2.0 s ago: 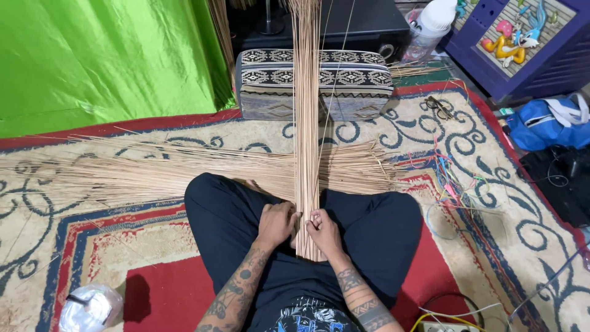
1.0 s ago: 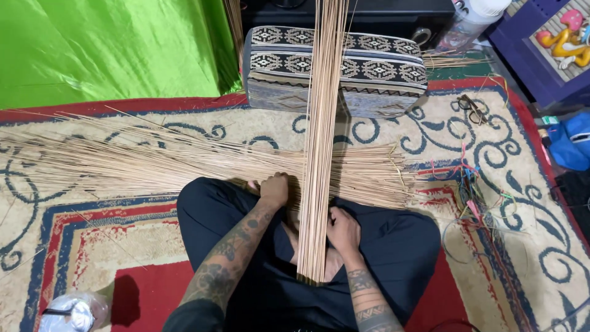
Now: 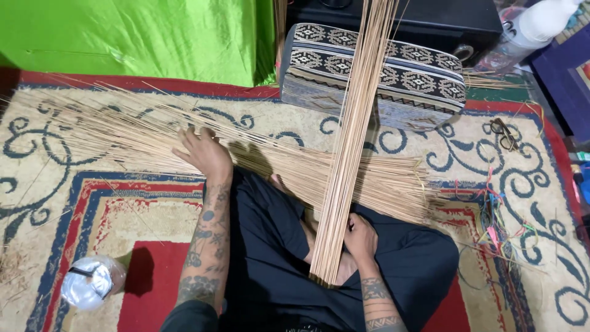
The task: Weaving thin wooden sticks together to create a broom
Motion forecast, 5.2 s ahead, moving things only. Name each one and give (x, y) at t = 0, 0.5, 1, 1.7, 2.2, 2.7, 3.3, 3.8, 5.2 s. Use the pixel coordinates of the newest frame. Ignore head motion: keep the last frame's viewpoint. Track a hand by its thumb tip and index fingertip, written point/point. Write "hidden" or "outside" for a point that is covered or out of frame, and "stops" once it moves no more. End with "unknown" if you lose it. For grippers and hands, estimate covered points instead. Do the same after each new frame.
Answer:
long flat bundle of thin wooden sticks: (353, 134) (353, 134) (353, 134) (353, 134) (353, 134) (353, 134) (353, 150) stops
single thin wooden stick: hidden (168, 144) (293, 208) (300, 179) (296, 183) (295, 193) (295, 196) (295, 193) (288, 190)
left hand: (216, 137)/(211, 137) (169, 131)/(172, 134) (337, 232)/(335, 232) (288, 172)/(284, 170) (314, 186)/(312, 184) (318, 192)/(318, 185) (337, 202)/(331, 194) (341, 201)/(328, 196) (342, 202)/(330, 222)
right hand: (345, 225)/(349, 226) (350, 223)/(351, 217) (375, 229)/(365, 222) (409, 232)/(394, 229) (389, 206)/(387, 207) (369, 208)/(366, 206) (346, 207)/(346, 204) (369, 206)/(362, 204) (364, 204)/(355, 202)

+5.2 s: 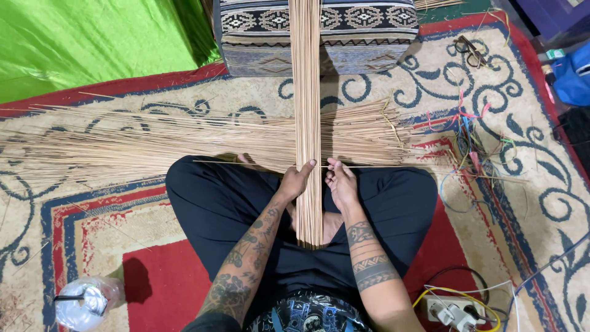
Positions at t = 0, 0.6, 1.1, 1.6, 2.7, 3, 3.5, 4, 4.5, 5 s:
left hand: (314, 163)/(308, 185) (316, 164)/(311, 169) (316, 163)/(312, 166) (315, 161)/(314, 165) (315, 166)/(312, 171) (316, 163)/(312, 171) (322, 166)/(317, 173) (320, 166)/(314, 170) stops
right hand: (337, 159)/(328, 159) (333, 160)/(330, 162) (334, 161)/(330, 166) (327, 163)/(326, 167) (322, 167)/(320, 172) (318, 168)/(317, 172) (330, 163)/(323, 166) (329, 164)/(322, 168) (334, 165)/(327, 164) (325, 168)/(321, 167)

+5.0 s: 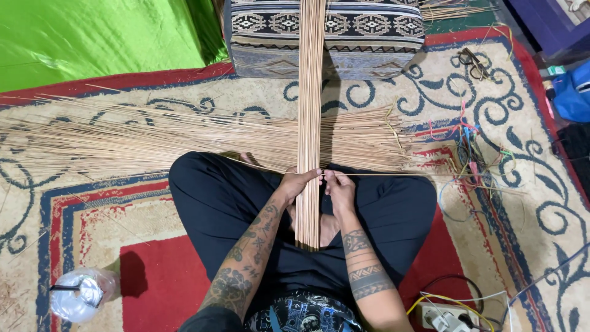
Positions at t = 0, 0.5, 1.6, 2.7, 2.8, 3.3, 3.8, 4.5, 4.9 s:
left hand: (328, 170)/(317, 176) (327, 167)/(313, 179) (325, 165)/(319, 177) (342, 201)/(324, 169) (338, 202)/(324, 167) (339, 200)/(318, 161) (339, 200)/(321, 162) (333, 193)/(324, 163) (334, 192)/(325, 164)
right hand: (328, 171)/(325, 171) (340, 168)/(333, 165) (343, 172)/(340, 171) (337, 175)/(336, 169) (340, 174)/(339, 170) (347, 172)/(347, 172) (345, 173)/(345, 169) (342, 173)/(343, 173) (333, 176)/(337, 177)

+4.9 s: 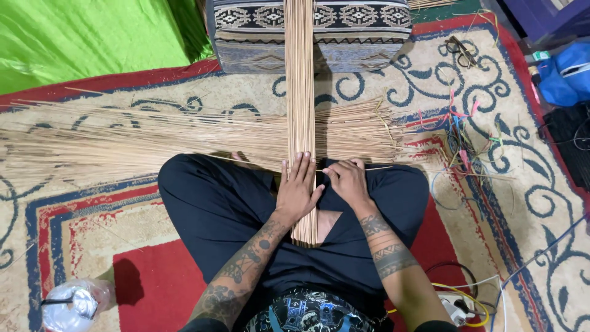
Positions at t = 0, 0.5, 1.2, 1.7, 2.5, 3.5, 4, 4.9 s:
single thin wooden stick: (254, 163) (253, 163) (248, 159) (252, 165) (257, 57) (314, 91) hidden hidden
left hand: (324, 186)/(315, 159) (328, 190)/(311, 158) (329, 191)/(314, 158) (324, 191)/(314, 159) (318, 189)/(314, 161) (313, 184)/(312, 160) (317, 186)/(316, 162) (325, 209)/(317, 177)
right hand: (324, 170)/(327, 171) (318, 169)/(319, 171) (331, 174)/(331, 170) (324, 176)/(328, 174) (338, 162)/(337, 164) (320, 203)/(315, 204) (322, 196)/(321, 194) (329, 154)/(329, 152)

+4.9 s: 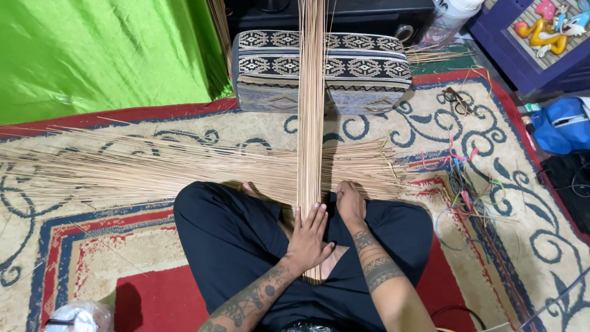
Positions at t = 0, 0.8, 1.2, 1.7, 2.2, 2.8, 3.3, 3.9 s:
single thin wooden stick: hidden hidden (252, 162) (407, 123) (455, 101) (269, 187) (221, 178) (245, 184)
left hand: (334, 245)/(327, 213) (334, 243)/(326, 216) (334, 243)/(327, 216) (336, 242)/(328, 214) (332, 243)/(327, 214) (246, 188)/(250, 178) (186, 157)/(186, 151) (217, 168)/(220, 166)
right hand: (339, 191)/(338, 190) (341, 200)/(338, 193) (376, 178)/(376, 176) (459, 266)/(462, 251) (453, 243)/(456, 235) (370, 258)/(364, 250) (370, 253)/(366, 247) (358, 255)/(357, 248)

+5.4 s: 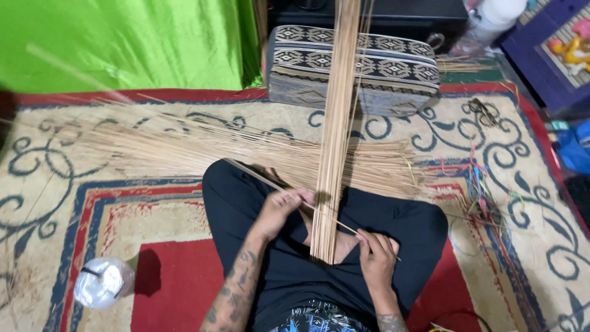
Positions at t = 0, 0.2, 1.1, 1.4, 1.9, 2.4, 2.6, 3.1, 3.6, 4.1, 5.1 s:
single thin wooden stick: (235, 165) (232, 202) (274, 174) (274, 175) (275, 174) (260, 167) (262, 170) (272, 169) (274, 174) (273, 175) (275, 179)
left hand: (302, 199)/(310, 197) (318, 214)/(327, 210) (249, 164)/(256, 160) (249, 164)/(256, 159) (250, 162)/(258, 156) (238, 161)/(243, 153) (246, 162)/(255, 153) (257, 166)/(261, 157) (261, 167)/(261, 158) (254, 166)/(257, 164) (266, 166)/(268, 160)
right hand: (360, 236)/(358, 231) (362, 244)/(364, 242) (447, 216)/(447, 214) (449, 217)/(448, 218) (450, 217)/(447, 220) (448, 217)/(447, 216) (449, 218)/(446, 214) (443, 217)/(442, 212) (432, 214)/(426, 209) (438, 214)/(434, 208) (415, 210)/(411, 212)

